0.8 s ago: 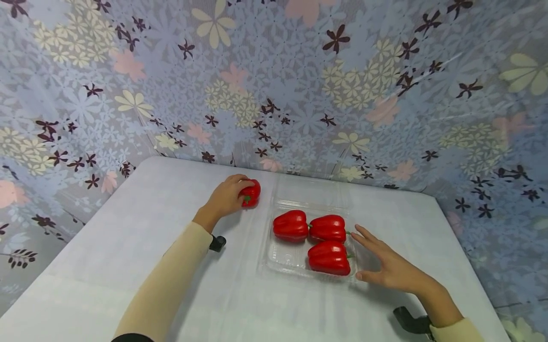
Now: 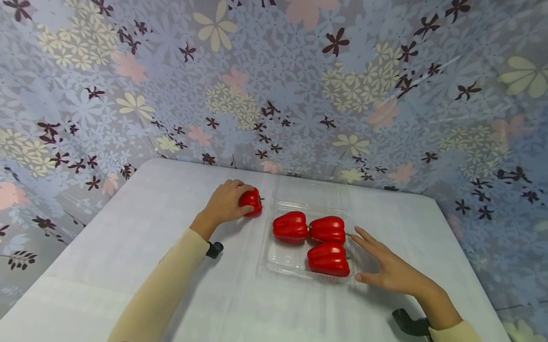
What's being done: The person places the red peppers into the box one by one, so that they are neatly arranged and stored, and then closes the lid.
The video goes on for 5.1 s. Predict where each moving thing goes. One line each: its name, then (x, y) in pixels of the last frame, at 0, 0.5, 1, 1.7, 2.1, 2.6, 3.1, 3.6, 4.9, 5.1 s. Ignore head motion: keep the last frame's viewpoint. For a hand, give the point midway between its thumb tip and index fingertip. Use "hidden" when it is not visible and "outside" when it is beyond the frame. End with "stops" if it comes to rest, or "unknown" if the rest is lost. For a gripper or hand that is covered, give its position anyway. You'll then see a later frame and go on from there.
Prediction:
red bell pepper: (249, 201) (248, 204) (246, 205) (248, 207) (263, 219) (286, 241) (288, 248) (288, 249) stops
left hand: (260, 198) (259, 201) (257, 200) (258, 204) (276, 217) (296, 240) (299, 246) (299, 247) stops

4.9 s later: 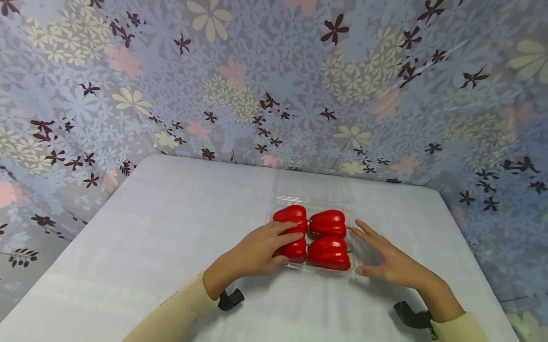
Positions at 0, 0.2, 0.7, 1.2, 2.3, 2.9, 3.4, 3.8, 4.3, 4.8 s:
clear plastic clamshell box: (310, 229) (310, 229) (310, 229) (310, 229) (310, 229) (310, 229) (307, 228) (306, 228) (304, 225) (306, 217)
left hand: (302, 247) (300, 246) (298, 244) (280, 190) (258, 182) (273, 184) (278, 187) (277, 184) (278, 170) (277, 164)
right hand: (356, 248) (355, 247) (355, 247) (355, 248) (355, 247) (354, 247) (354, 247) (353, 248) (352, 248) (362, 225)

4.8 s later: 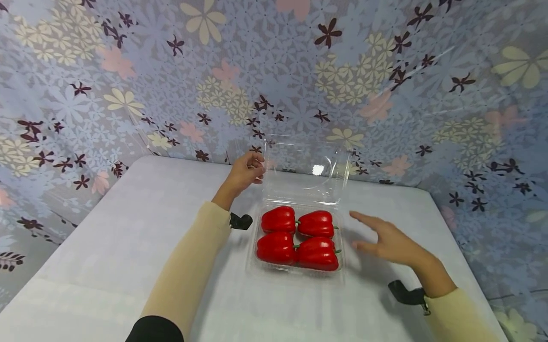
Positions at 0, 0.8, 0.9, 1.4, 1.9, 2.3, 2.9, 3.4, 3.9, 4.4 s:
left hand: (271, 165) (272, 165) (272, 164) (272, 161) (269, 152) (268, 157) (267, 154) (264, 160) (263, 176) (262, 199)
right hand: (355, 226) (352, 171) (352, 171) (354, 165) (362, 158) (358, 164) (358, 166) (354, 166) (355, 183) (355, 210)

